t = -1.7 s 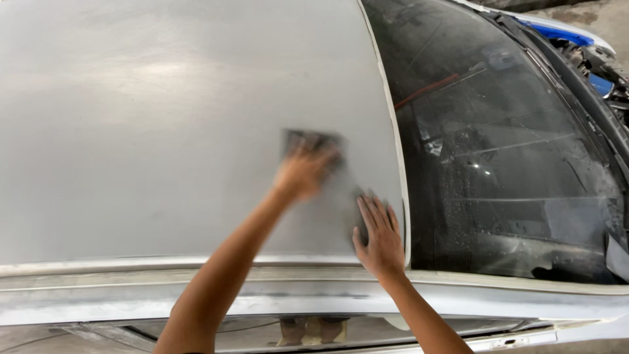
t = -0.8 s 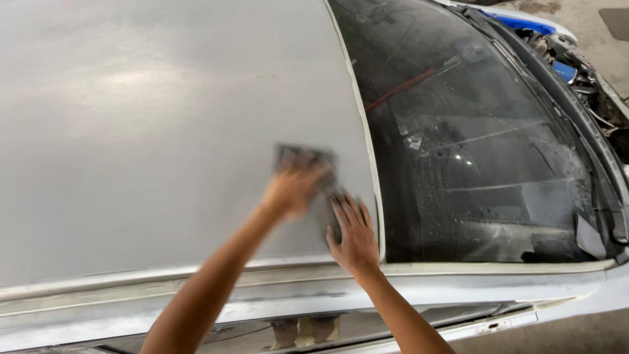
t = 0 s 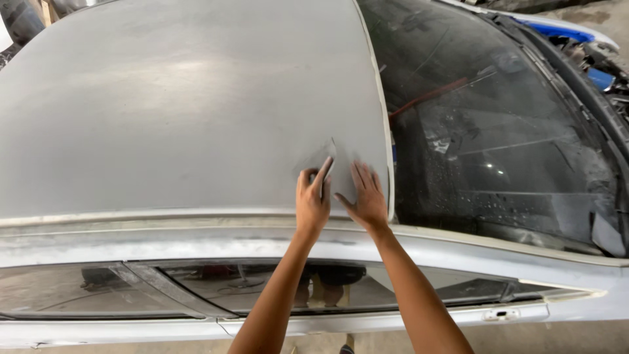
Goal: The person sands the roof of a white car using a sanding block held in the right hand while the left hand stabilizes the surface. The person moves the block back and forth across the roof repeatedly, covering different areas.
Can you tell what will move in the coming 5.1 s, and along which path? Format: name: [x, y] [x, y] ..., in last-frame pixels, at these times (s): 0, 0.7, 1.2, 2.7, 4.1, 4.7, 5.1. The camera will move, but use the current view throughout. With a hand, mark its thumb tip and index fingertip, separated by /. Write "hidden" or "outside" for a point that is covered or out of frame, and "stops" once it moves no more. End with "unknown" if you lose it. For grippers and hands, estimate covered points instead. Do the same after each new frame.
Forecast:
dark gray sanding pad: [317, 180] [291, 188] [341, 182] [352, 159] [308, 161] [373, 119] [349, 109]
left hand: [328, 179]/[327, 159] [257, 192]/[255, 179] [254, 206]/[255, 182] [254, 210]/[258, 185] [273, 197]/[270, 175] [268, 199]/[266, 175] [267, 202]/[265, 178]
right hand: [336, 196]/[356, 164] [290, 211]/[281, 183] [327, 208]/[327, 188] [329, 166]/[347, 148] [311, 166]/[318, 141] [328, 132]/[339, 112] [330, 116]/[340, 105]

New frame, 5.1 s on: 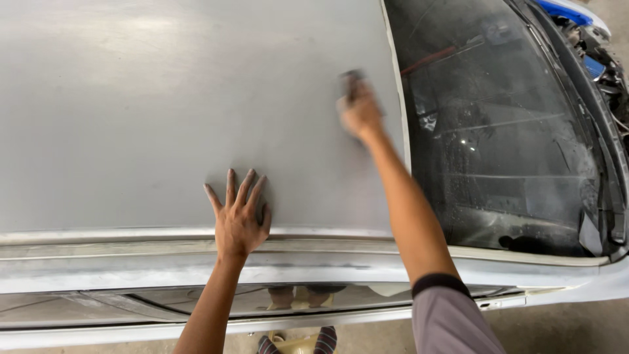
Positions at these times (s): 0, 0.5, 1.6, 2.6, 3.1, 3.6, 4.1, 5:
dark gray sanding pad: [357, 89] [369, 85] [290, 141] [308, 136] [266, 164] [306, 142] [317, 93] [334, 87]
left hand: [265, 206]/[262, 177] [262, 203]/[262, 176] [263, 204]/[260, 175] [262, 196]/[255, 163] [281, 188]/[273, 149] [327, 163]/[329, 132] [310, 95]/[315, 69] [336, 99]/[343, 72]
right hand: [336, 98]/[345, 83] [326, 101]/[339, 77] [296, 147]/[291, 119] [296, 167]/[284, 139] [288, 192]/[276, 175] [342, 165]/[353, 129] [347, 162]/[360, 131] [342, 166]/[357, 133]

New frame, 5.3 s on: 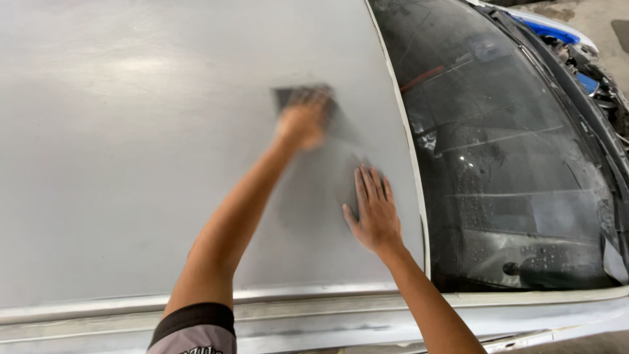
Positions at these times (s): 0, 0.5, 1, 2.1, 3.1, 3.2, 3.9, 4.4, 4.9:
dark gray sanding pad: [303, 105] [353, 128] [270, 135] [136, 212] [160, 240] [264, 244] [281, 254] [248, 257] [316, 251]
left hand: [325, 114]/[323, 88] [336, 121]/[344, 90] [276, 142]/[283, 113] [173, 211]/[159, 179] [197, 259]/[189, 221] [265, 261]/[273, 227] [291, 283]/[314, 255] [269, 281]/[278, 249] [318, 277]/[327, 257]
right hand: [346, 205]/[359, 169] [345, 206]/[360, 171] [343, 200]/[357, 165] [335, 189]/[350, 157] [336, 238]/[330, 212] [339, 237]/[335, 212] [346, 231]/[345, 210] [342, 239]/[338, 213] [348, 263]/[331, 246]

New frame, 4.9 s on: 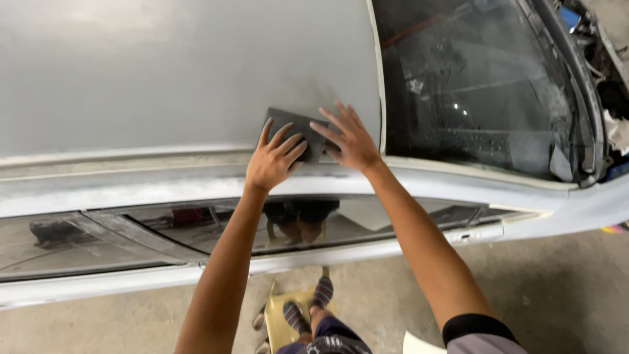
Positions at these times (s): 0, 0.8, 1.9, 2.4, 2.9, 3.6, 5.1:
dark gray sanding pad: [296, 135] [303, 135] [312, 112] [325, 102] [318, 104] [308, 121] [329, 119]
left hand: [298, 160]/[305, 139] [299, 159]/[318, 129] [309, 130]/[321, 109] [327, 119]/[332, 100] [323, 119]/[327, 100] [303, 150]/[318, 112] [246, 130]/[248, 108]
right hand: [325, 149]/[306, 123] [337, 147]/[319, 113] unknown

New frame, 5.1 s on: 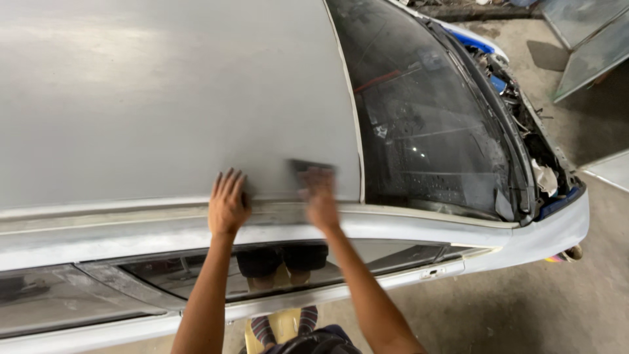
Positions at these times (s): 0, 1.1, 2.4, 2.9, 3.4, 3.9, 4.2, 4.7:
dark gray sanding pad: [312, 179] [352, 146] [327, 121] [294, 127] [258, 141] [224, 152] [235, 139] [228, 187]
left hand: [239, 190]/[241, 171] [226, 188]/[225, 167] [235, 198]/[239, 180] [232, 201]/[237, 183] [231, 202]/[237, 185] [234, 205]/[237, 188] [234, 203]/[233, 192] [239, 201]/[233, 185]
right hand: [300, 192]/[298, 173] [311, 159]/[314, 141] [289, 134]/[298, 116] [279, 143]/[282, 123] [261, 145]/[258, 124] [233, 155]/[224, 135] [236, 157]/[228, 135] [239, 208]/[223, 193]

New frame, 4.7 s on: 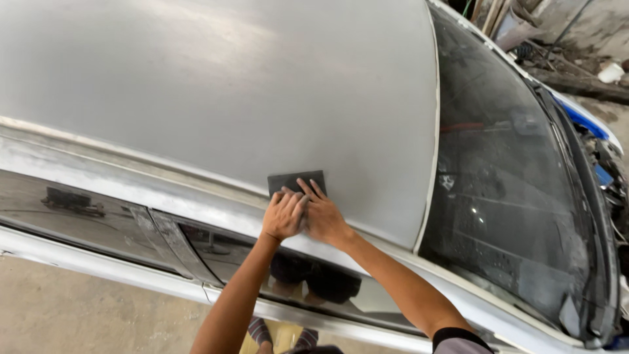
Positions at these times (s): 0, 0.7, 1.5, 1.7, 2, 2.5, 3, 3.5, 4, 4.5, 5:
dark gray sanding pad: [297, 190] [352, 171] [367, 180] [370, 169] [419, 160] [386, 144] [324, 170] [324, 202] [336, 188] [346, 196] [256, 163]
left hand: [304, 207]/[305, 190] [303, 190]/[303, 171] [299, 196]/[303, 176] [299, 195]/[302, 177] [296, 196]/[301, 177] [295, 196]/[299, 178] [294, 196]/[297, 180] [296, 191]/[298, 176] [317, 203]/[338, 178] [361, 205]/[375, 180] [297, 183]/[303, 157]
right hand: [300, 212]/[291, 194] [348, 182]/[345, 162] [352, 194]/[353, 173] [352, 185]/[358, 165] [383, 163]/[392, 146] [363, 154]/[373, 136] [337, 178]/[331, 157] [325, 215]/[321, 192] [321, 208]/[321, 180] [381, 216]/[379, 203] [380, 213]/[384, 199]

